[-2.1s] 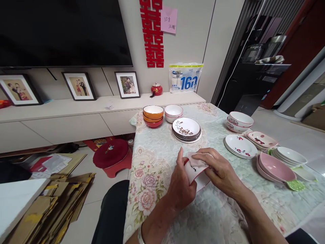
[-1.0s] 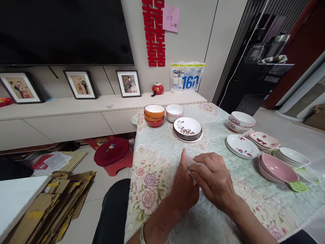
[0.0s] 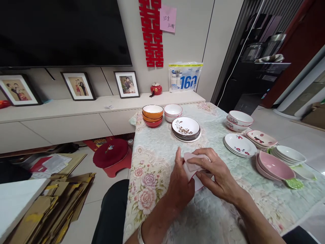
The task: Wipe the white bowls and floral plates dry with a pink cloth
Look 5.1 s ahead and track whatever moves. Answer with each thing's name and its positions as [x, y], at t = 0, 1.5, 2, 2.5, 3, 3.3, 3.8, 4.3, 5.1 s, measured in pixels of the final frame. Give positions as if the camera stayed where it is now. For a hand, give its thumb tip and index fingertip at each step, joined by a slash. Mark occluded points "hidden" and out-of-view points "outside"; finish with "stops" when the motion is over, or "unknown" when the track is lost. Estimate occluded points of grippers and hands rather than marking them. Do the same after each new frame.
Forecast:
white bowl with red foot and floral print: [197, 176] [200, 173] [199, 177] [201, 173] [198, 170] [197, 178] [200, 172] [195, 178] [192, 171]
pink cloth: [194, 162] [201, 154] [192, 167] [199, 151] [211, 176] [191, 164] [201, 154] [190, 165] [200, 155]
left hand: [194, 178]/[178, 149] [196, 186]/[180, 150] [201, 181]/[180, 151] [198, 181]/[181, 151] [192, 181]/[179, 149] [200, 182]/[183, 151] [197, 185]/[181, 150] [200, 182]/[181, 151] [181, 165]/[172, 152]
right hand: [200, 171]/[189, 162] [206, 152]/[199, 156] [196, 180]/[188, 168] [205, 158]/[199, 152] [209, 157]/[198, 152] [198, 168]/[191, 166] [208, 153]/[202, 157] [198, 167]/[191, 166] [201, 155]/[196, 150]

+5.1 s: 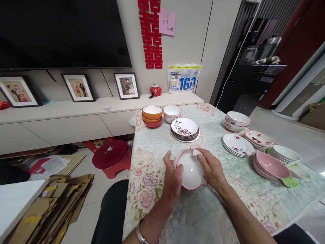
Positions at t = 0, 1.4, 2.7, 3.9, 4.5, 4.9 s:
white bowl with red foot and floral print: [190, 170] [206, 175] [189, 174] [203, 176] [193, 183] [195, 170]
pink cloth: [198, 155] [204, 156] [183, 166] [213, 156] [187, 166] [206, 155]
left hand: [180, 164]/[171, 152] [210, 200]/[200, 182] [192, 169]/[192, 170] [190, 167]/[183, 174] [190, 166]/[189, 172] [184, 160]/[180, 172]
right hand: [198, 155]/[194, 150] [203, 160]/[198, 155] [191, 171]/[185, 162] [212, 149]/[205, 155] [194, 166]/[189, 158] [208, 151]/[197, 149]

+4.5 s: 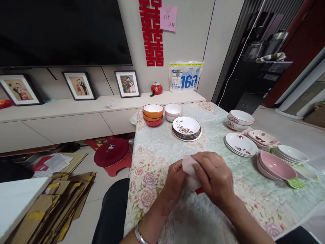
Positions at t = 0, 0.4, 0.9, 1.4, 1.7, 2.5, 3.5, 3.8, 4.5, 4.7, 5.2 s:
white bowl with red foot and floral print: [196, 183] [198, 170] [194, 173] [200, 179] [201, 182] [199, 182] [198, 182] [198, 183] [198, 183] [196, 183] [192, 170]
pink cloth: [190, 166] [209, 154] [199, 160] [208, 158] [205, 158] [204, 157] [203, 161] [203, 161] [202, 159] [202, 160] [203, 157]
left hand: [192, 166]/[192, 172] [187, 159]/[182, 171] [187, 160]/[182, 170] [185, 158]/[182, 171] [186, 158]/[183, 176] [183, 157]/[181, 175] [182, 157]/[183, 173] [182, 157]/[184, 174] [180, 157]/[185, 172] [178, 156]/[183, 171] [171, 149]/[179, 161]
right hand: [197, 166]/[191, 158] [211, 150]/[200, 148] [203, 159]/[193, 151] [209, 153]/[202, 155] [207, 154]/[201, 154] [206, 154]/[200, 154] [206, 155]/[198, 157] [206, 155]/[199, 158] [205, 153]/[197, 154] [207, 156]/[199, 156] [207, 151]/[197, 150]

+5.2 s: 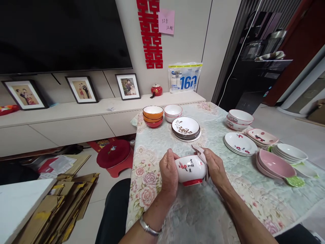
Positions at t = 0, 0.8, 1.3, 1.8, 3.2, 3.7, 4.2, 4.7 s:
white bowl with red foot and floral print: [191, 169] [198, 162] [196, 164] [196, 164] [183, 165] [185, 163] [187, 169] [200, 173]
pink cloth: [202, 157] [208, 159] [206, 157] [205, 156] [188, 160] [197, 159] [193, 161] [207, 153]
left hand: [171, 149]/[179, 160] [182, 143]/[188, 153] [181, 146]/[187, 156] [180, 146]/[187, 156] [169, 149]/[176, 158] [169, 149]/[175, 157] [174, 149]/[178, 159] [181, 151]/[184, 164]
right hand: [206, 151]/[197, 150] [210, 148]/[201, 145] [209, 148]/[200, 147] [208, 149]/[199, 146] [190, 167]/[186, 154] [196, 163]/[193, 147] [197, 162]/[191, 150] [210, 150]/[203, 148]

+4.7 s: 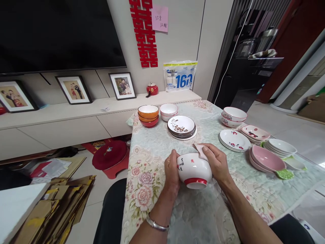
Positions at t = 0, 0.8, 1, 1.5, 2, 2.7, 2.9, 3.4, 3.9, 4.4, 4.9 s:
white bowl with red foot and floral print: [194, 170] [186, 168] [189, 166] [186, 171] [191, 165] [181, 171] [181, 173] [179, 166] [184, 160] [191, 168] [196, 172]
pink cloth: [201, 150] [188, 158] [196, 152] [186, 161] [202, 151] [179, 160] [178, 163] [177, 160] [195, 151] [196, 153] [201, 156]
left hand: [175, 150]/[178, 162] [175, 149]/[178, 161] [174, 149]/[177, 162] [177, 148]/[178, 161] [172, 150]/[176, 158] [173, 148]/[175, 161] [174, 149]/[176, 160] [168, 150]/[173, 157] [168, 150]/[173, 155] [176, 150]/[176, 163] [181, 149]/[180, 165]
right hand: [203, 147]/[198, 146] [193, 156]/[187, 147] [201, 149]/[193, 143] [191, 158]/[185, 149] [202, 145]/[194, 148] [186, 163]/[179, 154] [184, 164]/[178, 154] [185, 164]/[178, 152] [199, 150]/[193, 140] [199, 151]/[190, 145] [205, 148]/[208, 160]

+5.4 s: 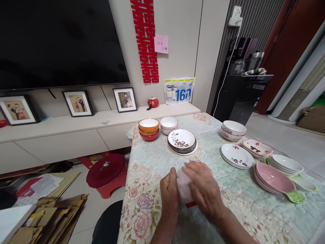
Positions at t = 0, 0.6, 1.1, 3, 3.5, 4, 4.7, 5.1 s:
white bowl with red foot and floral print: [187, 195] [183, 193] [200, 191] [186, 187] [195, 190] [193, 189] [186, 192] [191, 185]
pink cloth: [184, 183] [183, 185] [219, 190] [197, 192] [215, 197] [213, 199] [193, 197] [210, 196]
left hand: [176, 168]/[176, 184] [173, 167]/[175, 182] [180, 167]/[181, 182] [171, 169]/[176, 184] [176, 169]/[177, 186] [172, 169]/[177, 184] [178, 170]/[177, 189] [172, 169]/[175, 174]
right hand: [191, 184]/[182, 170] [191, 187]/[181, 173] [210, 164]/[210, 176] [200, 174]/[193, 162] [208, 167]/[195, 165] [206, 166]/[195, 167] [194, 183]/[189, 170] [207, 165]/[201, 173]

